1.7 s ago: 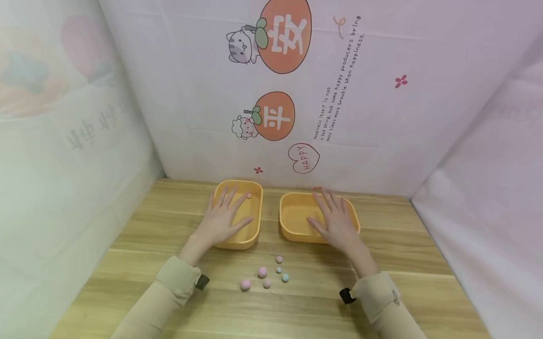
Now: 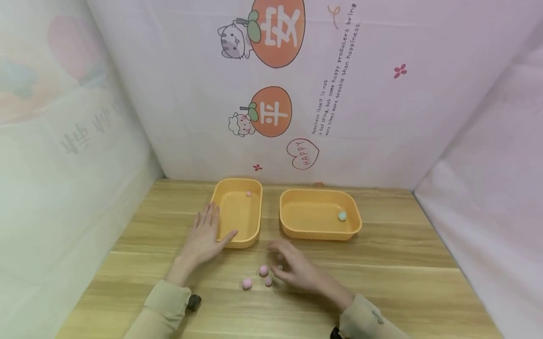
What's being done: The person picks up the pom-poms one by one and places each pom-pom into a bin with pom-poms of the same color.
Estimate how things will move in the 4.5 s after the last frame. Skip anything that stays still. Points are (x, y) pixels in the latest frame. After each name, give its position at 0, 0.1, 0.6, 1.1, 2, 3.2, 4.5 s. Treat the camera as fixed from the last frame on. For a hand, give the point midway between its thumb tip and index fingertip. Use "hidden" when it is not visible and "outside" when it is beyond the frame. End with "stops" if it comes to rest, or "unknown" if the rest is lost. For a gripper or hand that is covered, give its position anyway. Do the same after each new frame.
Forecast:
large pink pom-pom: (264, 270) (264, 270) (263, 269) (264, 269) (263, 265) (264, 252) (261, 229)
right hand: (274, 258) (272, 259) (265, 266) (265, 269) (265, 268) (267, 253) (265, 231)

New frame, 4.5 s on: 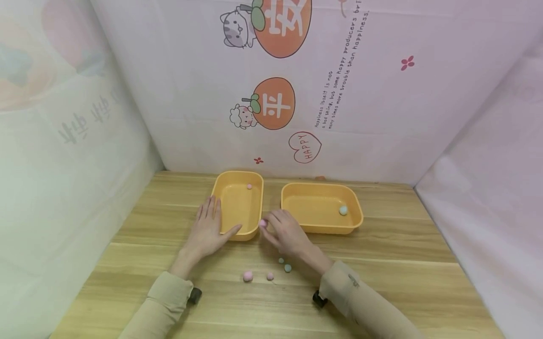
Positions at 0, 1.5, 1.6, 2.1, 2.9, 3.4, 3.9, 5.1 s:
large pink pom-pom: (263, 224) (250, 200) (250, 200) (251, 196) (252, 191) stops
right hand: (267, 225) (255, 203) (254, 202) (252, 201) (253, 206) (255, 214) (258, 225) (259, 255)

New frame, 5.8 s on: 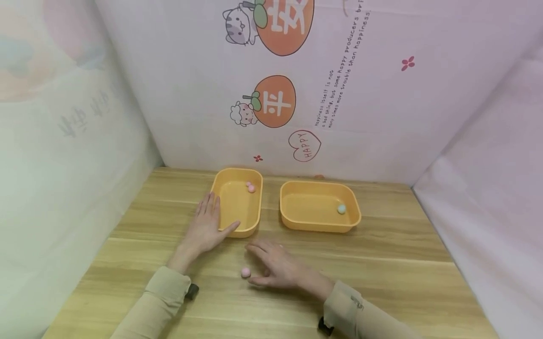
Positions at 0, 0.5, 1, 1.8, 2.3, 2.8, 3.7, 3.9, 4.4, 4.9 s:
large pink pom-pom: (246, 272) (246, 272) (245, 272) (252, 263) (252, 258) (255, 250) (258, 242) (257, 241) (257, 233) (254, 228)
right hand: (252, 263) (251, 271) (250, 275) (255, 266) (256, 259) (258, 252) (261, 244) (261, 242) (260, 236) (258, 230)

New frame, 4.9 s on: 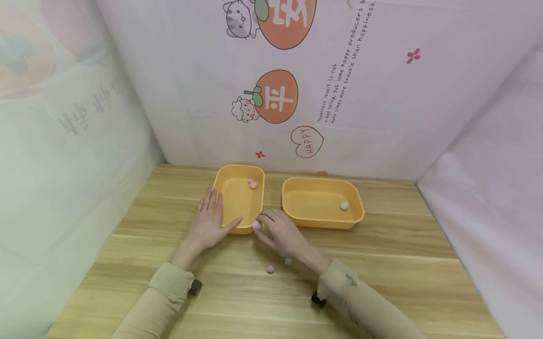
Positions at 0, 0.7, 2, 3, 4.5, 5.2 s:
large pink pom-pom: (256, 225) (254, 214) (248, 195) stops
right hand: (260, 227) (258, 216) (252, 197) (256, 207) (273, 261) (277, 267)

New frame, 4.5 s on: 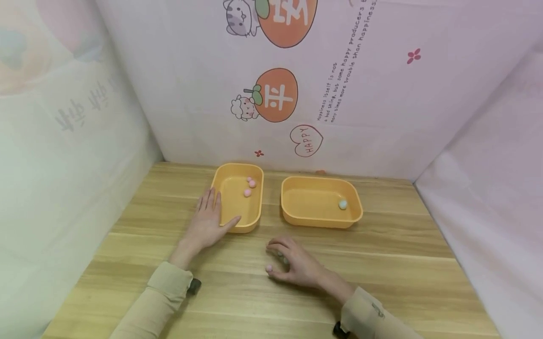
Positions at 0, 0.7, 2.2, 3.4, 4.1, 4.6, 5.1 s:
small pink pom-pom: (269, 268) (269, 268) (266, 265) (272, 253) (273, 251) (273, 248) (273, 237)
right hand: (272, 261) (276, 266) (274, 268) (275, 255) (277, 254) (277, 250) (276, 237)

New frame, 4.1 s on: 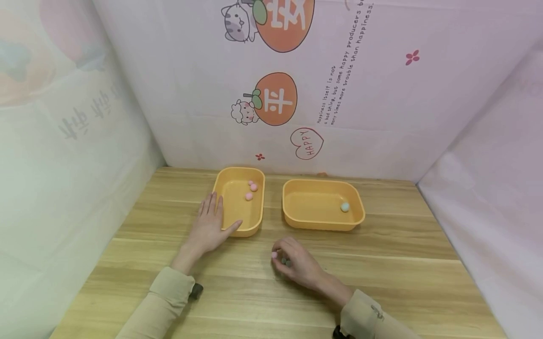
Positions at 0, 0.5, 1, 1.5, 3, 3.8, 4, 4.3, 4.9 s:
small pink pom-pom: (274, 254) (274, 251) (274, 240) (271, 229) (257, 206) (252, 196) (252, 196) (250, 200) (246, 208)
right hand: (278, 257) (278, 253) (277, 241) (275, 231) (262, 208) (257, 197) (257, 196) (257, 196) (265, 201)

